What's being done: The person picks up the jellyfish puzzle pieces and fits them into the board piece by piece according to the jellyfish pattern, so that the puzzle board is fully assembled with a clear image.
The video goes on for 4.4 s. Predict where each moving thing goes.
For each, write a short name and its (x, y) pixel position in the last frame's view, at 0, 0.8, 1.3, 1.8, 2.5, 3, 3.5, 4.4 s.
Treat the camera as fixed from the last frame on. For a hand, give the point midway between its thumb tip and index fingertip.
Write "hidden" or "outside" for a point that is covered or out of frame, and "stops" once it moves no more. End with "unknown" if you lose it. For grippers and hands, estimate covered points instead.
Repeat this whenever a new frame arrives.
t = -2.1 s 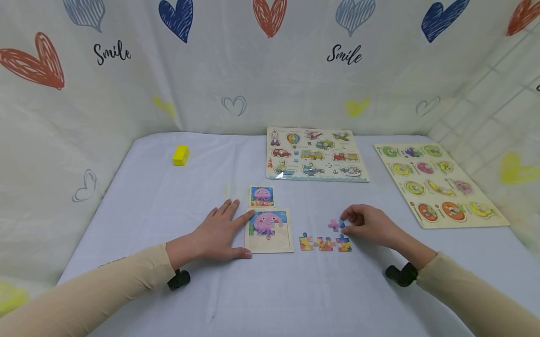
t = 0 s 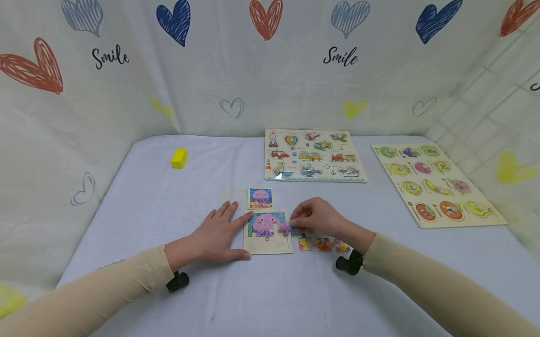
right hand: (298, 224) (291, 226) (291, 226) (289, 225) (288, 227) (291, 225) (310, 226) (311, 245)

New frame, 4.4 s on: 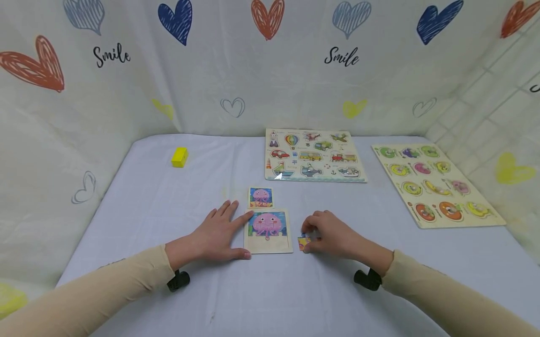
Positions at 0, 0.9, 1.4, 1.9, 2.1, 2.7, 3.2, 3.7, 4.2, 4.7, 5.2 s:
yellow corner puzzle piece with green tab: (305, 242) (289, 240) (267, 239) (256, 242) stops
right hand: (311, 244) (297, 239) (275, 238) (264, 242) (263, 241) (263, 241) (264, 238) (264, 241) (267, 239) (311, 224) (334, 239)

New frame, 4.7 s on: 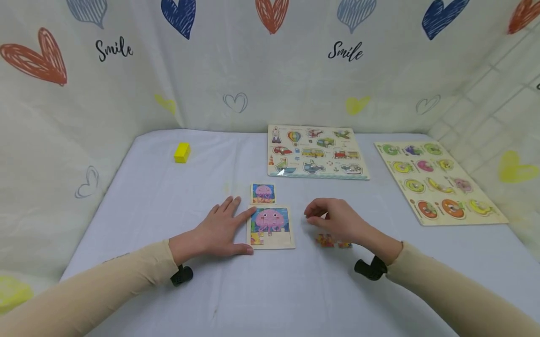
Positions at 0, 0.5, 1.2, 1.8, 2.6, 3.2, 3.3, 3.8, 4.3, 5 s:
pink and yellow edge puzzle piece: (325, 241) (325, 241) (324, 241) (310, 239) (274, 237) (270, 238) stops
right hand: (314, 220) (336, 235) (335, 242) (322, 238) (286, 235) (280, 237) stops

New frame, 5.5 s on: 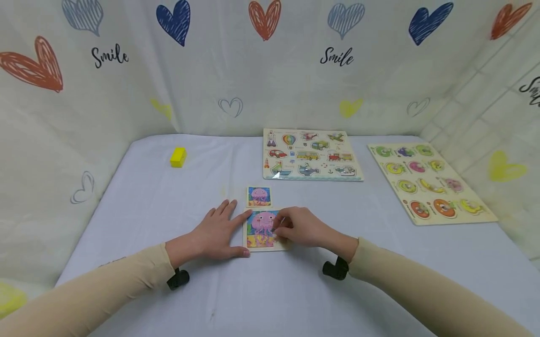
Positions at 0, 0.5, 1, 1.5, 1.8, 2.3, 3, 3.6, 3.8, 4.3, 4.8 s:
multicolored corner puzzle piece with blue tab: (338, 237) (338, 237) (338, 237) (338, 239) (337, 238) (326, 238) (285, 237) (279, 238) stops
right hand: (283, 233) (320, 227) (349, 235) (344, 243) (343, 242) (333, 236) (296, 234) (289, 237) stops

